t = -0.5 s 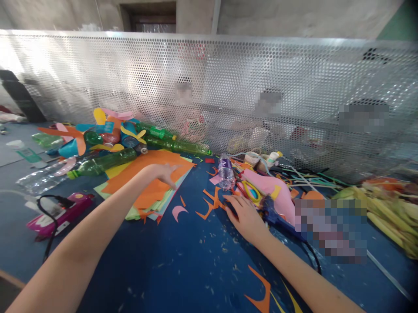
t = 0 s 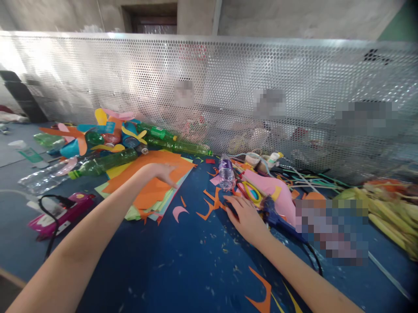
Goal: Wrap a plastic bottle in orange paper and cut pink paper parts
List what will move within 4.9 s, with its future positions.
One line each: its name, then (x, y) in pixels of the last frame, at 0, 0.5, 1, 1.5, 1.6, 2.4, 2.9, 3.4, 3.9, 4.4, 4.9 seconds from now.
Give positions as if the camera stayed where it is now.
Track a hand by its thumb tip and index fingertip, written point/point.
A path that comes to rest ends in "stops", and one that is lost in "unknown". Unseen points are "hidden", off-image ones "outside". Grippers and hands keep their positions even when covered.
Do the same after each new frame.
orange paper sheet: (155, 183) (159, 188) (189, 211) (197, 203) (197, 204) (203, 213) (200, 210) (199, 211) (200, 212) (202, 217) (202, 215)

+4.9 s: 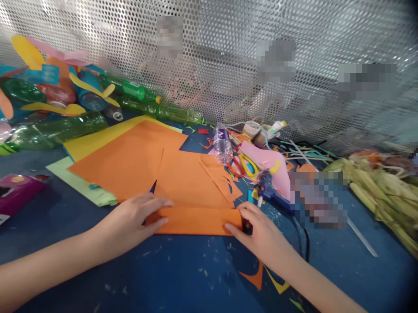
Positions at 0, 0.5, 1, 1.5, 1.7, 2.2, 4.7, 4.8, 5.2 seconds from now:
left hand: (164, 215)/(171, 205) (164, 218)/(175, 206) (162, 232)/(192, 238) (170, 250)/(192, 238) (175, 263)/(191, 239) (177, 270)/(198, 241) unknown
right hand: (228, 222)/(241, 229) (227, 224)/(241, 230) (227, 224)/(241, 229) (229, 226)/(235, 228) (229, 228)/(234, 226) (237, 221)/(238, 212) (238, 250)/(226, 244) (239, 247)/(231, 245) (228, 235)/(222, 205)

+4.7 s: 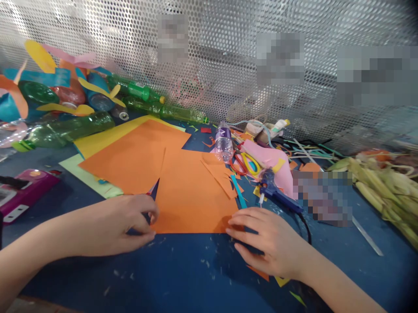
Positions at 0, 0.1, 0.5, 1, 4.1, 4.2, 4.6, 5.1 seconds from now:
orange paper sheet: (194, 193) (194, 193) (194, 195) (197, 196) (202, 139) (203, 136) (199, 158) (172, 139)
right hand: (239, 242)/(227, 236) (239, 239)/(232, 238) (230, 229)/(224, 200) (235, 225)/(238, 220) (268, 158)/(254, 153) (263, 157)/(250, 151) (245, 166)/(236, 161) (279, 206)/(278, 195)

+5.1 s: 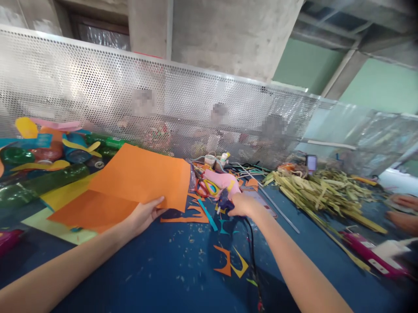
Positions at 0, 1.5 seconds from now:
right hand: (229, 213)/(228, 205) (196, 194)/(193, 196)

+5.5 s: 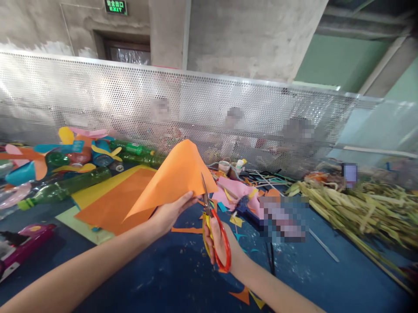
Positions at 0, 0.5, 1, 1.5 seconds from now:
orange paper sheet: (178, 177) (178, 176) (188, 181) (186, 182)
left hand: (191, 192)/(193, 191) (191, 192)/(191, 189) (196, 200)/(198, 197) (197, 202)/(199, 201)

